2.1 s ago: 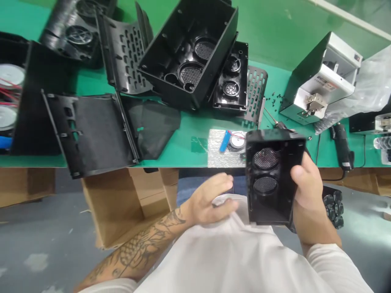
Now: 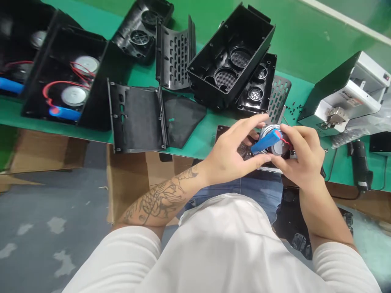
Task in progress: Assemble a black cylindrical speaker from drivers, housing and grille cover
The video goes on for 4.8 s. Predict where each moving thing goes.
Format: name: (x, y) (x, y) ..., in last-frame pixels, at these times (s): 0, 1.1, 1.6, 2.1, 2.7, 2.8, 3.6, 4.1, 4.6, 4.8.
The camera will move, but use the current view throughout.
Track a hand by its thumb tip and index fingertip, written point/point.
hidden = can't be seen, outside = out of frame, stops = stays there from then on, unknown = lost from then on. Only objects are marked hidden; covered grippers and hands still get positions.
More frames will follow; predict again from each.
blue cylindrical battery: (266, 141) (216, 151) (214, 149) (210, 150) (210, 153) (211, 155) (206, 154) (210, 158) (207, 156) (207, 155)
round silver speaker driver: (276, 142) (242, 139) (229, 140) (226, 140) (233, 143) (233, 143) (228, 143) (229, 148) stops
round silver speaker driver: hidden hidden (284, 155) (284, 155) (284, 155) (284, 155) (284, 155) (284, 155) (292, 155) (306, 160)
small green circuit board: (264, 160) (264, 160) (264, 160) (264, 160) (264, 160) (264, 160) (264, 160) (264, 160) (259, 160) (258, 154)
left hand: (271, 159)/(273, 121) (214, 152)/(224, 149) (221, 154)/(216, 146) (210, 152)/(210, 147) (215, 157)/(217, 154) (212, 158)/(216, 155) (211, 158)/(218, 156) (211, 157)/(214, 158) (248, 172)/(252, 157) (258, 164)/(251, 163)
right hand: (267, 150)/(280, 128) (238, 146)/(235, 131) (227, 153)/(226, 133) (225, 154)/(223, 134) (226, 155)/(232, 136) (229, 156)/(232, 136) (232, 154)/(232, 147) (289, 161)/(298, 141) (289, 161)/(288, 143) (300, 163)/(305, 143)

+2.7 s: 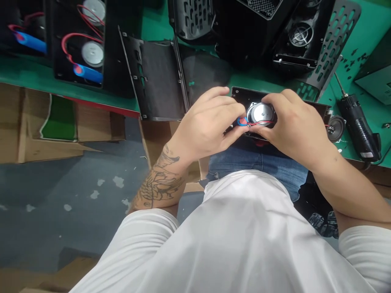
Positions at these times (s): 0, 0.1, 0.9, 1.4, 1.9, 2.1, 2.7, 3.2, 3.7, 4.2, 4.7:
round silver speaker driver: (335, 129) (335, 129) (335, 129) (335, 129) (342, 130) (376, 133) (332, 138) (325, 139) (315, 129) (301, 122) (294, 125)
small green circuit board: hidden hidden hidden (299, 135) (294, 134) (292, 128) (272, 138) (271, 141) (270, 145) (268, 148) (267, 141)
left hand: (245, 127)/(247, 124) (242, 128)/(246, 125) (242, 126)/(250, 124) (240, 127)/(243, 128) (285, 146)/(292, 128) (297, 137)/(286, 137) (255, 127)/(277, 134) (305, 163)/(331, 117) (307, 135)/(308, 118) (270, 148)/(276, 130) (258, 139)/(256, 139)
right hand: (254, 129)/(263, 104) (256, 129)/(263, 104) (260, 127)/(261, 119) (337, 137)/(355, 111) (333, 139)/(335, 114) (358, 139)/(375, 111) (355, 124)/(315, 132) (341, 105)/(307, 135) (308, 137)/(305, 106) (297, 123)/(301, 112) (285, 130)/(286, 117)

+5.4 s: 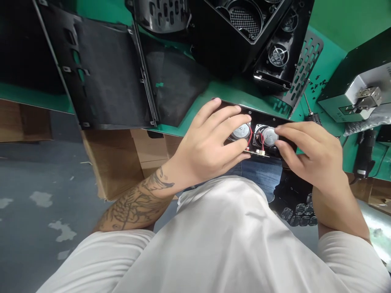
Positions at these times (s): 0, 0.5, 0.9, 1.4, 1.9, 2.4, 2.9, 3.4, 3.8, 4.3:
small green circuit board: (255, 151) (251, 148) (250, 146) (248, 144) (246, 144) (246, 145) (246, 146) (251, 149) stops
black electric screwdriver: (314, 120) (314, 120) (314, 120) (314, 120) (314, 120) (314, 120) (314, 120) (314, 120) (314, 120) (315, 135)
left hand: (245, 155)/(241, 147) (241, 153)/(239, 140) (229, 153)/(233, 140) (233, 150)/(235, 143) (236, 147)/(232, 139) (235, 149)/(228, 143) (240, 148)/(231, 142) (254, 146)/(246, 151) (244, 149)/(247, 154) (249, 148)/(244, 150)
right hand: (274, 139)/(274, 134) (263, 150)/(263, 150) (265, 150)/(262, 149) (266, 146)/(261, 145) (267, 146)/(258, 147) (267, 147)/(257, 147) (266, 146)/(256, 147) (263, 148)/(255, 151) (322, 133)/(324, 128) (317, 143)/(323, 134)

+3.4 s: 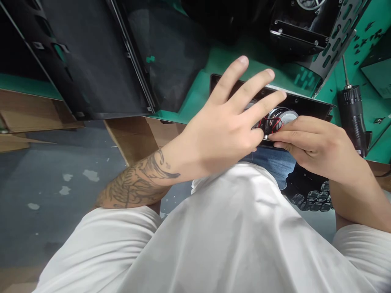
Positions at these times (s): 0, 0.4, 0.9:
left hand: (268, 135)/(257, 141) (255, 138)/(259, 144) (261, 137)/(256, 139)
right hand: (280, 137)/(269, 141) (364, 117)/(370, 110) (349, 130)/(358, 117)

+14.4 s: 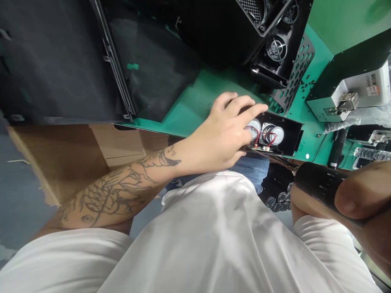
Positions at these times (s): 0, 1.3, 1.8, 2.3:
blue cylindrical battery: hidden (236, 140) (231, 139) (223, 140)
left hand: (243, 151)/(255, 144) (239, 151)/(256, 122) (229, 148)/(240, 132) (230, 154)/(224, 138)

